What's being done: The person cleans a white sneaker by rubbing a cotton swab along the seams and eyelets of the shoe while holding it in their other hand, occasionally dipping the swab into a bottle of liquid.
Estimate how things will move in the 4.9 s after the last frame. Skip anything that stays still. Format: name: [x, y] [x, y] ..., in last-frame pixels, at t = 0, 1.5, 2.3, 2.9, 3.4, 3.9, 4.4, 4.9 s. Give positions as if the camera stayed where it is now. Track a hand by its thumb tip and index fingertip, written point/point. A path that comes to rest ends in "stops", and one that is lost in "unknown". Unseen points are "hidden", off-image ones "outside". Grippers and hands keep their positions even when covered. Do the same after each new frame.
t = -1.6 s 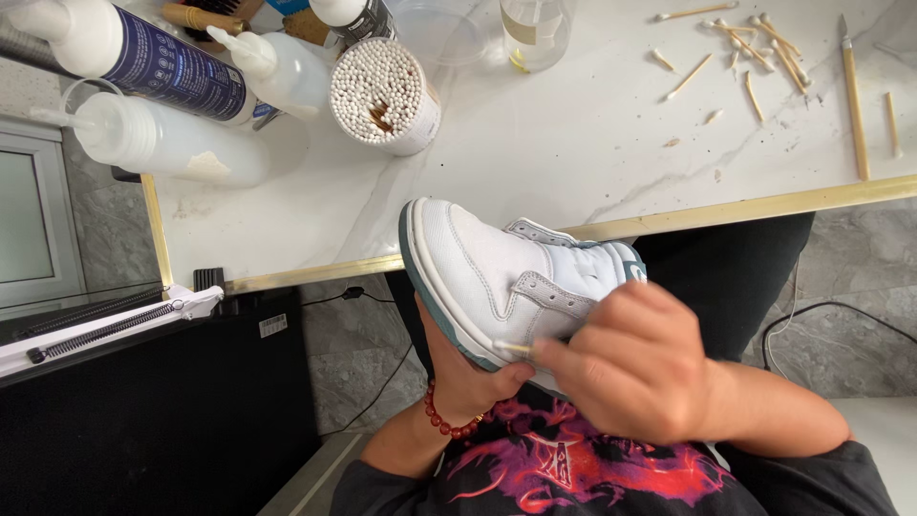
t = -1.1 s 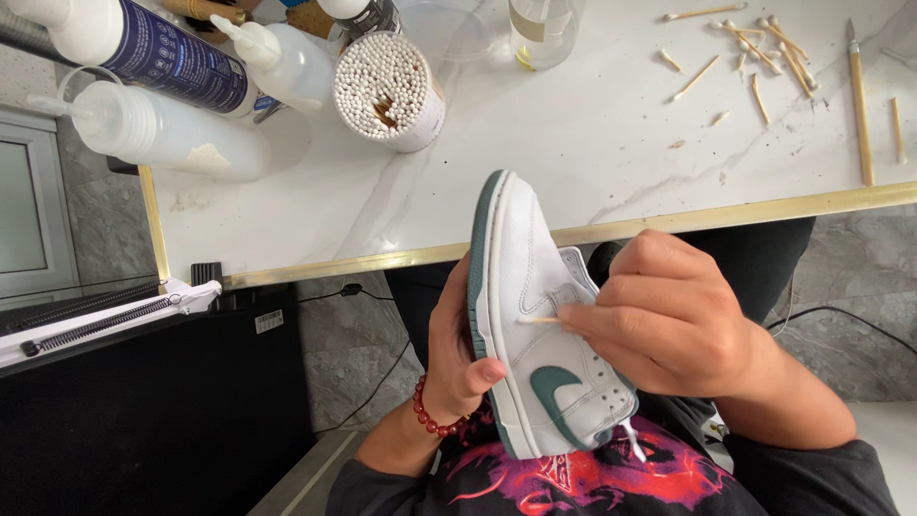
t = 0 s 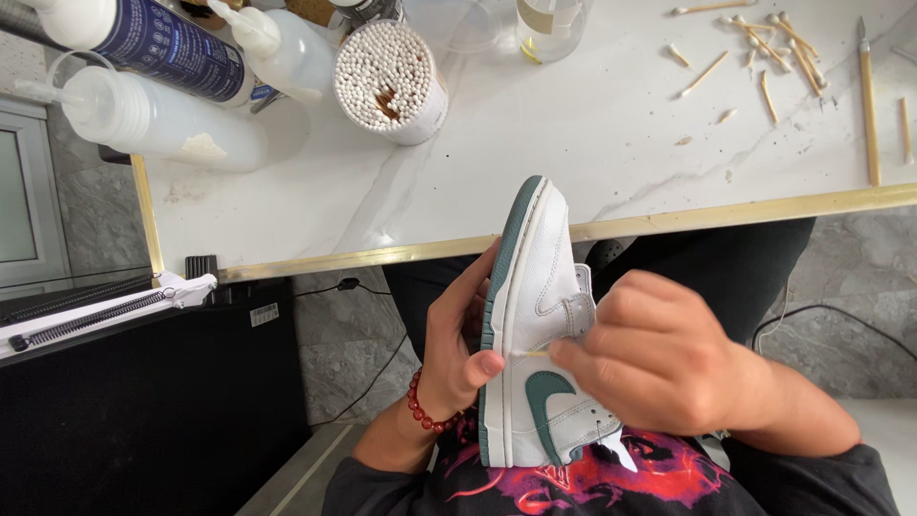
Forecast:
white and green sneaker: [542, 334] [543, 340] [547, 340] [538, 347] [533, 356] [534, 351] [539, 348] [536, 341]
wooden cotton swab: [545, 353] [563, 319] [561, 311] [557, 328] [581, 271] [581, 267] [566, 305] [563, 295]
left hand: [491, 362]/[495, 244] [489, 388]/[498, 249] [492, 384]/[502, 252] [472, 388]/[511, 260] [463, 370]/[521, 262] [470, 378]/[517, 256] [478, 373]/[521, 249] [475, 367]/[518, 246]
right hand: [570, 363]/[561, 344] [581, 319]/[580, 305] [586, 315]/[581, 303] [574, 334]/[572, 317] [597, 279]/[601, 273] [595, 269]/[606, 269] [583, 308]/[585, 304] [582, 299]/[584, 298]

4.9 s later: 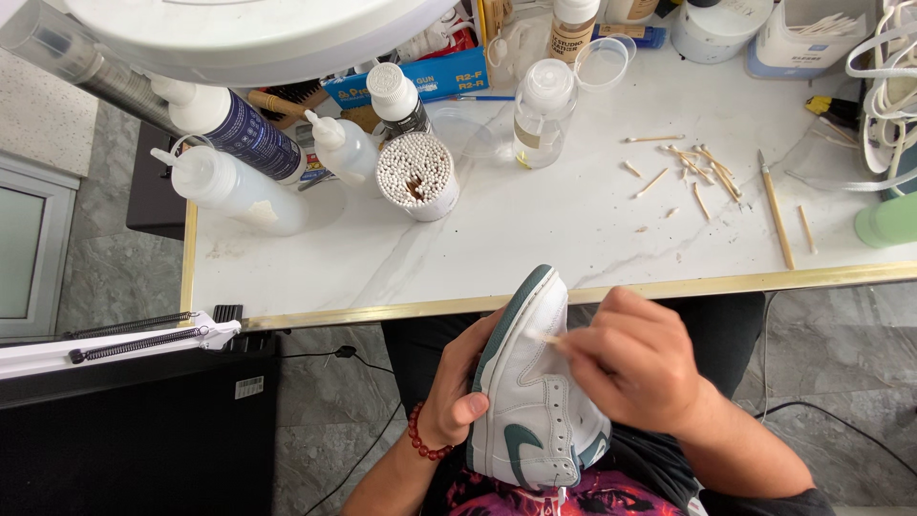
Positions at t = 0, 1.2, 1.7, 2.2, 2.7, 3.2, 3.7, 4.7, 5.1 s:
white and green sneaker: [532, 384] [535, 368] [533, 364] [534, 370] [540, 377] [542, 382] [547, 376] [543, 379] [541, 380]
wooden cotton swab: [555, 340] [559, 306] [553, 315] [565, 308] [555, 341] [561, 344] [581, 322] [565, 328] [570, 325]
left hand: [482, 399]/[516, 306] [479, 380]/[509, 297] [483, 374]/[502, 293] [477, 382]/[511, 303] [477, 385]/[516, 320] [479, 390]/[520, 330] [486, 396]/[514, 309] [488, 397]/[508, 306] [487, 399]/[506, 305]
right hand: [570, 345]/[571, 341] [567, 309]/[576, 306] [565, 318]/[570, 318] [576, 309]/[580, 306] [563, 344]/[573, 333] [577, 346]/[579, 340] [589, 323]/[598, 315] [578, 330]/[584, 325] [578, 329]/[584, 324]

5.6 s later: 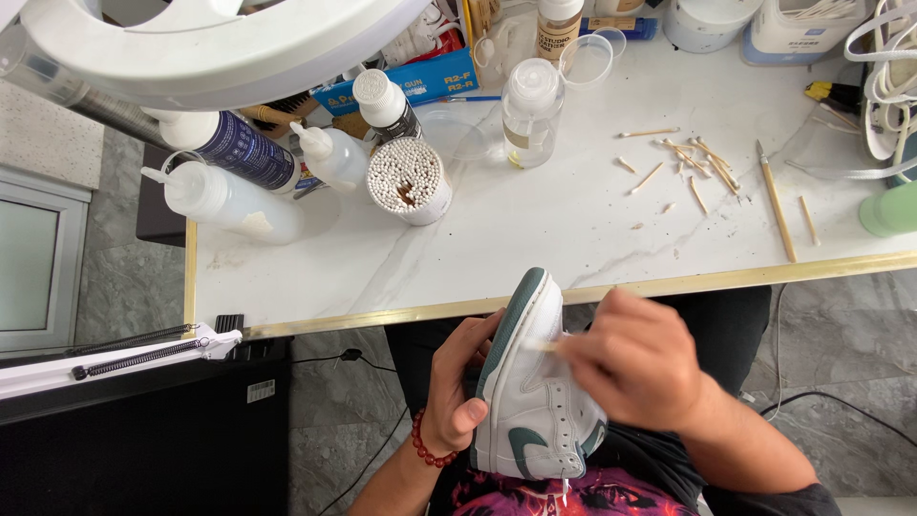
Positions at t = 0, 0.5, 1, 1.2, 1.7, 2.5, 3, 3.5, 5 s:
wooden cotton swab: [552, 347] [550, 357] [552, 333] [535, 363] [546, 338] [542, 351] [536, 362] [538, 366] [556, 331]
left hand: [477, 406]/[502, 308] [475, 403]/[507, 315] [474, 394]/[504, 308] [476, 394]/[510, 309] [464, 396]/[510, 308] [458, 389]/[509, 309] [456, 389]/[511, 313] [462, 399]/[511, 316] [467, 408]/[496, 302]
right hand: [569, 348]/[568, 342] [561, 362]/[570, 358] [560, 334]/[569, 329] [542, 368]/[550, 356] [561, 340]/[561, 333] [558, 351]/[558, 345] [546, 365]/[551, 355] [549, 366]/[549, 356] [568, 332]/[571, 330]

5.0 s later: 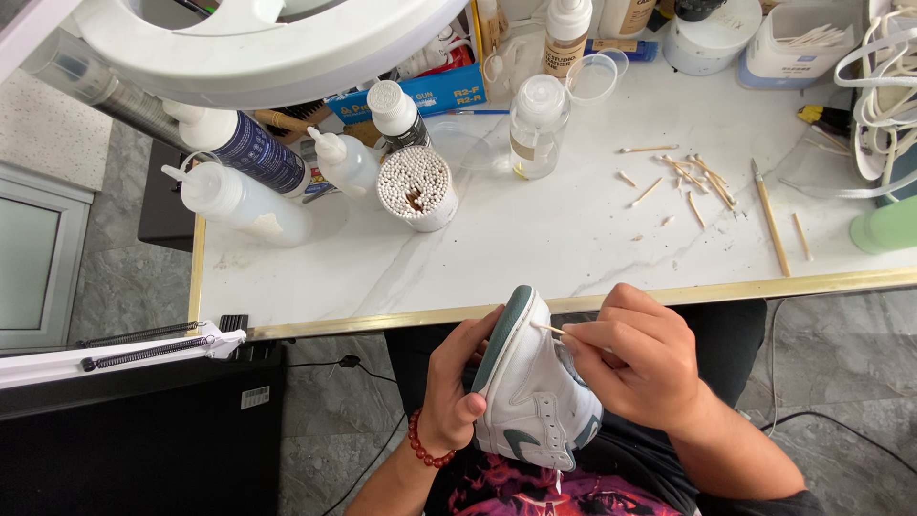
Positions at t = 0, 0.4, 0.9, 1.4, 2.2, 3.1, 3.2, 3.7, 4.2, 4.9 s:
wooden cotton swab: [559, 331] [544, 366] [554, 337] [554, 337] [543, 366] [544, 365] [555, 334] [545, 360] [543, 362] [541, 367]
right hand: [571, 332]/[573, 330] [554, 371]/[561, 361] [561, 340]/[567, 336] [564, 339]/[570, 335] [555, 368]/[561, 360] [556, 366]/[557, 355] [563, 334]/[569, 329] [556, 360]/[559, 354] [552, 362]/[556, 357] [552, 366]/[553, 360]

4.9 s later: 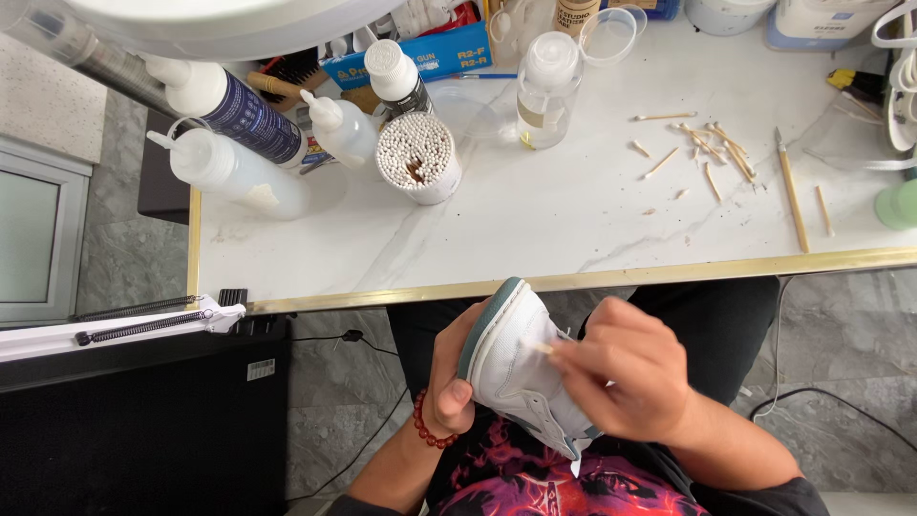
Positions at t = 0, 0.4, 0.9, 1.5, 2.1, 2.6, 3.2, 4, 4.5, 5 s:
wooden cotton swab: [547, 348] [547, 342] [554, 347] [555, 341] [564, 350] [557, 350] [551, 352] [571, 302] [562, 319] [556, 324]
left hand: [466, 383]/[505, 298] [466, 379]/[506, 299] [460, 399]/[509, 306] [461, 401]/[509, 309] [473, 408]/[509, 303] [476, 394]/[509, 296] [480, 383]/[507, 291] [469, 333]/[526, 292] [481, 335]/[514, 281] [482, 332]/[512, 280]
right hand: [559, 347]/[560, 342] [560, 343]/[561, 338] [565, 350]/[567, 340] [565, 350]/[568, 334] [576, 351]/[577, 340] [574, 354]/[573, 346] [559, 352]/[569, 345] [582, 305]/[584, 300] [578, 328]/[570, 309] [574, 336]/[567, 315]

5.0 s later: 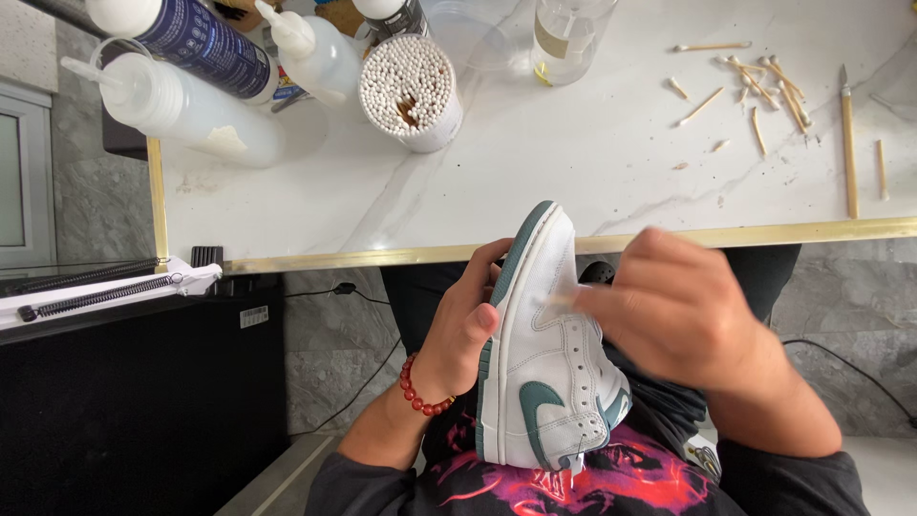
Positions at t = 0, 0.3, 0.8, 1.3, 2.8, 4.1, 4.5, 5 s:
white and green sneaker: [549, 348] [549, 346] [545, 334] [542, 319] [531, 303] [517, 324] [530, 363] [523, 373]
wooden cotton swab: [567, 300] [553, 317] [558, 311] [557, 323] [554, 335] [641, 273] [588, 286] [592, 316]
left hand: [484, 310]/[516, 244] [492, 311]/[520, 242] [480, 300]/[507, 237] [481, 304]/[489, 230] [479, 339]/[457, 230] [429, 275]/[494, 254] [450, 301]/[514, 272] [447, 310]/[497, 291]
right hand: [587, 312]/[581, 290] [576, 331]/[561, 312] [582, 324]/[571, 304] [579, 327]/[568, 309] [579, 346]/[569, 325] [636, 278]/[641, 273] [593, 287]/[603, 275] [597, 316]/[608, 302]

